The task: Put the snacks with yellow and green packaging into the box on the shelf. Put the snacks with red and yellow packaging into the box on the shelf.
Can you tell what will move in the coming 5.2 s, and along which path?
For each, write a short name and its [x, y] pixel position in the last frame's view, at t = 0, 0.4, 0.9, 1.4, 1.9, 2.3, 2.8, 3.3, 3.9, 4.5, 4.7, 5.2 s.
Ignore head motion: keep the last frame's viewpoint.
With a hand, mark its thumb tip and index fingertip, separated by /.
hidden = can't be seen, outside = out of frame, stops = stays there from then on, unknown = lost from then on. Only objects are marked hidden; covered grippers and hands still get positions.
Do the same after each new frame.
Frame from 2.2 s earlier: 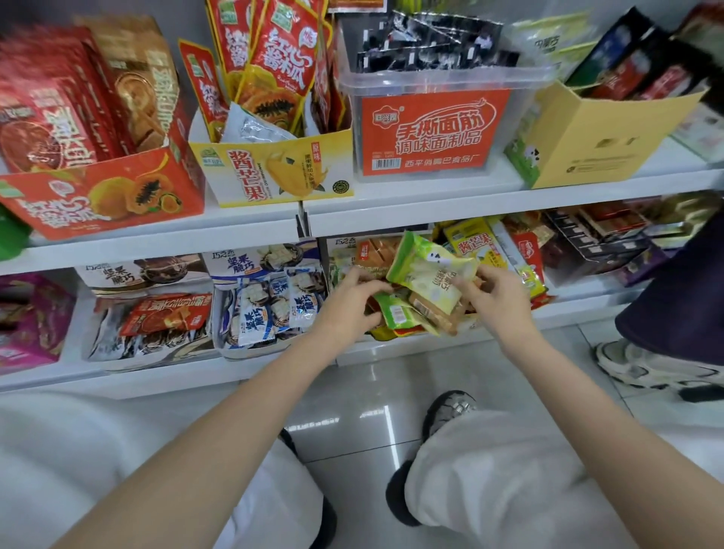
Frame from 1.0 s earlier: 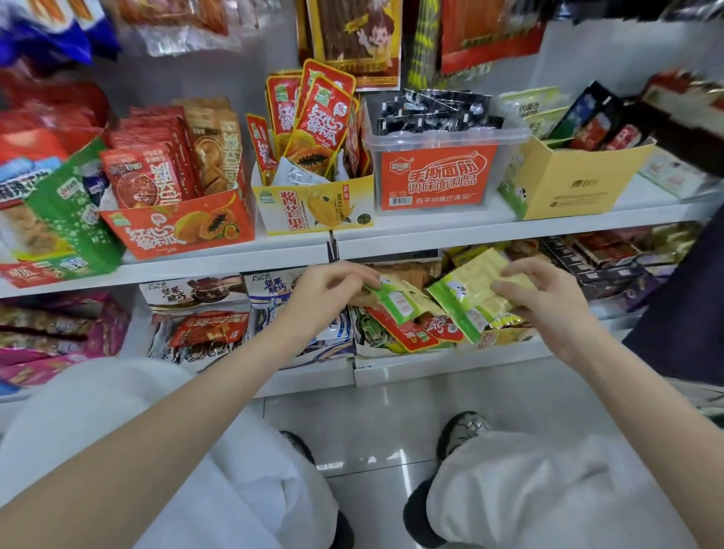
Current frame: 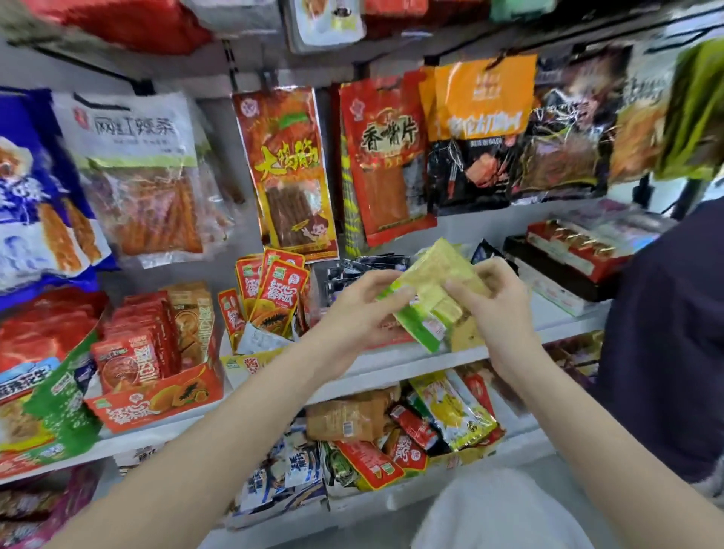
green and yellow snack packet: [441, 290] [474, 241] [511, 228] [509, 239] [466, 275] [455, 281] stops
green and yellow snack packet: [421, 310] [449, 250] [498, 224] [493, 236] [447, 271] hidden hidden hidden hidden hidden hidden hidden
black soda-print candy packet: [484, 273] [484, 273] [484, 273] [484, 273] [486, 268] [488, 265] [491, 261] [511, 247] [453, 256] [399, 244] [411, 252] [399, 228]
left hand: [411, 286]/[413, 282] [439, 240]/[449, 238] [479, 298]/[461, 280] [458, 273]/[457, 263] [442, 266]/[439, 259] [447, 275]/[440, 260] [458, 270]/[445, 253] [445, 268]/[441, 257] [361, 274]/[371, 272] [356, 297]/[358, 274] [349, 289]/[351, 267] [339, 277]/[345, 266]
right hand: [442, 280]/[464, 280] [484, 244]/[468, 204] [531, 223]/[534, 220] [527, 233]/[529, 229] [469, 254]/[469, 253] [463, 263]/[454, 250] [483, 272]/[507, 254] [535, 222]/[538, 220] [471, 239]/[463, 225] [421, 229]/[404, 215] [412, 224]/[418, 220] [398, 194]/[400, 197]

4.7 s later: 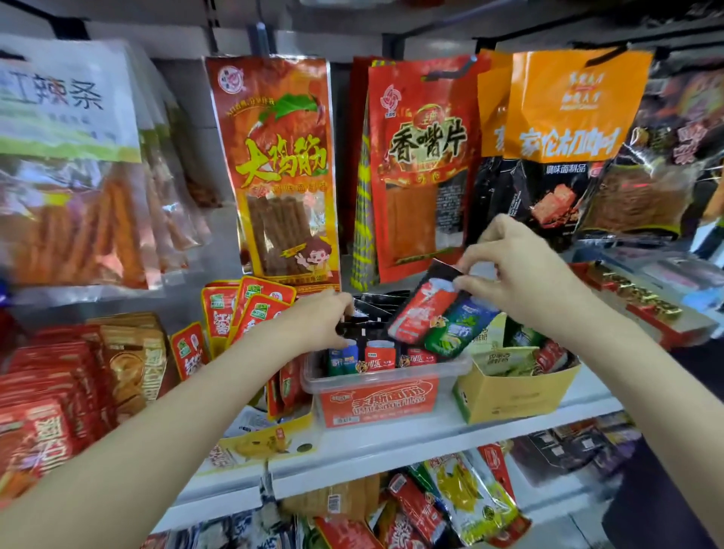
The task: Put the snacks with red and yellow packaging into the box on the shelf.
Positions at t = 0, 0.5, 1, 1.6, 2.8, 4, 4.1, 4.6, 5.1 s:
black soda-print candy packet: [445, 315] [431, 282] [360, 357] [378, 351] [415, 355] [404, 357] [404, 357] hidden hidden
bunch of black soda-print candy packets: [539, 348] [539, 348] [539, 348] [539, 348] [539, 348] [542, 329] [542, 328] [561, 327] [627, 322]
left hand: [350, 344]/[353, 310] [337, 325]/[345, 307] [334, 317]/[332, 316] [360, 337]/[363, 317] [383, 360]/[381, 314] [423, 314]/[420, 286] [451, 318]/[449, 295] [501, 351]/[499, 336] [512, 326]/[513, 299]
right hand: [450, 277]/[457, 270] [438, 233]/[440, 239] [369, 351]/[362, 317] [426, 301]/[417, 293] [451, 335]/[449, 330] [523, 316]/[518, 302] [546, 321]/[554, 294] [583, 312]/[582, 286] [661, 282]/[649, 269]

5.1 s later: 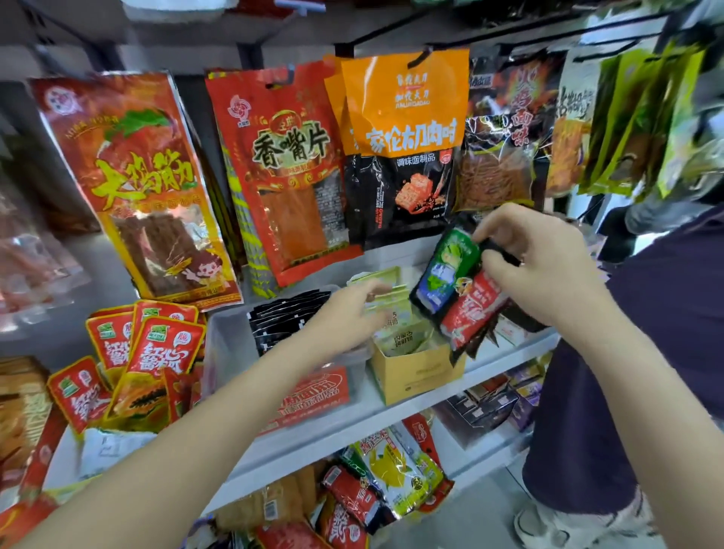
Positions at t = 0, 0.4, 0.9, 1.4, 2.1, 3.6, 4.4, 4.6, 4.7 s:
bunch of black soda-print candy packets: [462, 290] [356, 320] [341, 286] [314, 323] [319, 348] [303, 350] [313, 353] stops
left hand: [393, 308]/[396, 283] [310, 307]/[308, 292] [290, 334]/[296, 317] [277, 336]/[269, 336] [283, 341]/[279, 348] [282, 335]/[285, 337] [290, 325]/[297, 318] [329, 315]/[337, 306] [371, 316]/[373, 301]
right hand: [486, 251]/[472, 241] [364, 277]/[346, 265] [346, 244]/[332, 237] [309, 282]/[296, 280] [318, 332]/[317, 334] [316, 344]/[310, 331] [325, 329]/[328, 317] [413, 308]/[407, 295] [438, 318]/[428, 296]

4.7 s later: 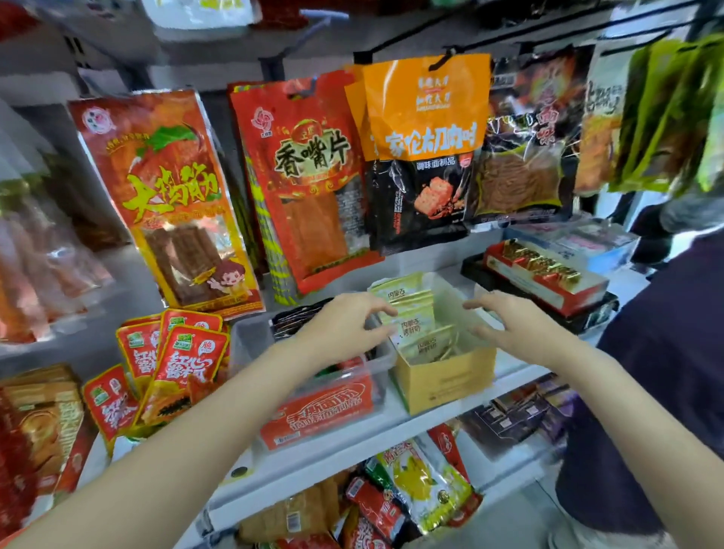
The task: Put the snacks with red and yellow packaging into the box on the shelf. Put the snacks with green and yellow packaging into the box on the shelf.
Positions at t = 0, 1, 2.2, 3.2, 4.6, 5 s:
pale green snack packet: [431, 345] [452, 360] [474, 330] [419, 351] [429, 353] [431, 363]
left hand: [400, 323]/[401, 307] [385, 331]/[385, 315] [395, 326]/[389, 328] [388, 305]/[393, 297] [409, 326]/[402, 316] [408, 326]/[406, 310]
right hand: [468, 325]/[457, 302] [461, 339]/[449, 328] [468, 303]/[451, 291] [435, 329]/[427, 315] [436, 338]/[448, 329] [435, 350]/[435, 305]

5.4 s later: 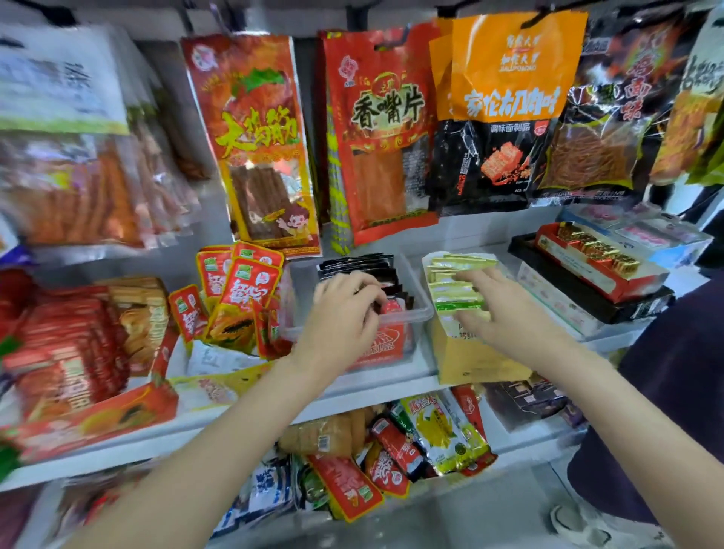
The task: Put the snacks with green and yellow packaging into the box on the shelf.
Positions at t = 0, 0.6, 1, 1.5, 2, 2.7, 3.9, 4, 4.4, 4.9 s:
bunch of red and yellow papaya packets: [267, 328] [267, 328] [268, 310] [283, 254] [301, 263] [262, 308] stops
blue and white snack packet: [221, 360] [221, 360] [221, 360] [221, 360] [246, 349] [123, 335] [259, 312] [258, 317] [293, 342] [242, 533]
green and white snack packet: hidden hidden hidden hidden hidden hidden hidden [247, 361] [160, 432] [192, 520]
left hand: [370, 304]/[381, 304] [198, 372]/[220, 344] [201, 354]/[207, 325] [211, 362]/[216, 341] [245, 350]/[247, 330] [120, 342]/[117, 322] unknown
right hand: [451, 308]/[447, 268] [236, 395]/[279, 333] [268, 298]/[281, 297] [301, 239]/[299, 238] [315, 246]/[315, 243] [267, 281]/[255, 242] [253, 289]/[247, 283] [249, 296]/[246, 289] [269, 314]/[267, 333] [200, 533]/[205, 523]

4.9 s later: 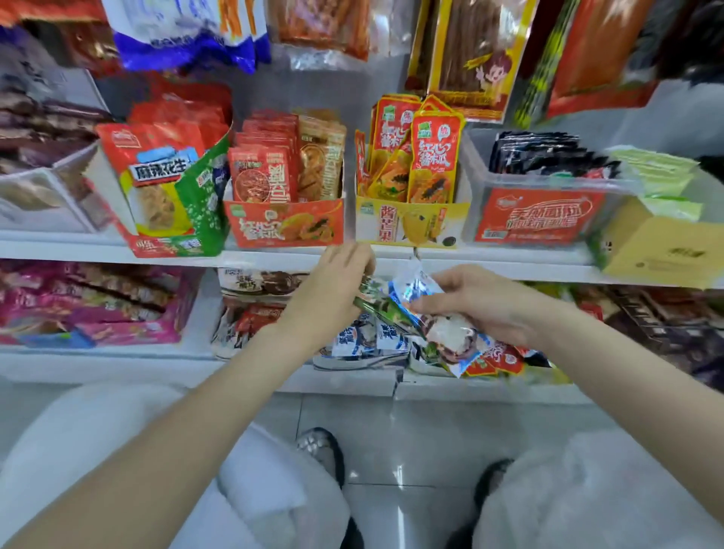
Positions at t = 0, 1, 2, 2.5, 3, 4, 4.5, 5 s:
blue and white snack packet: [441, 319] [352, 330] [397, 327] hidden hidden hidden hidden hidden
green and white snack packet: [385, 308] [308, 337] [523, 342] [530, 341] [457, 341] [476, 360] hidden hidden
red and yellow papaya packet: [460, 350] [460, 350] [460, 350] [472, 323] [418, 334] [416, 341] [395, 309] [335, 289]
red and yellow papaya packet: [499, 352] [499, 352] [499, 352] [499, 352] [499, 352] [532, 322] [425, 313] [416, 303]
yellow and white mango packet: hidden hidden hidden [460, 346] [451, 351] [431, 363] [410, 302] [468, 284]
left hand: [353, 296]/[366, 268] [312, 319]/[301, 305] [459, 357]/[460, 350] [455, 327]/[453, 310] [417, 303]/[418, 303] [425, 310]/[419, 313] [401, 266]/[386, 271] [335, 256]/[334, 247]
right hand: [410, 308]/[404, 308] [366, 326]/[367, 315] [539, 345]/[520, 335] [552, 351]/[539, 340] [469, 365]/[460, 342] [545, 310]/[541, 309] [396, 319]/[411, 306] [465, 268]/[451, 253]

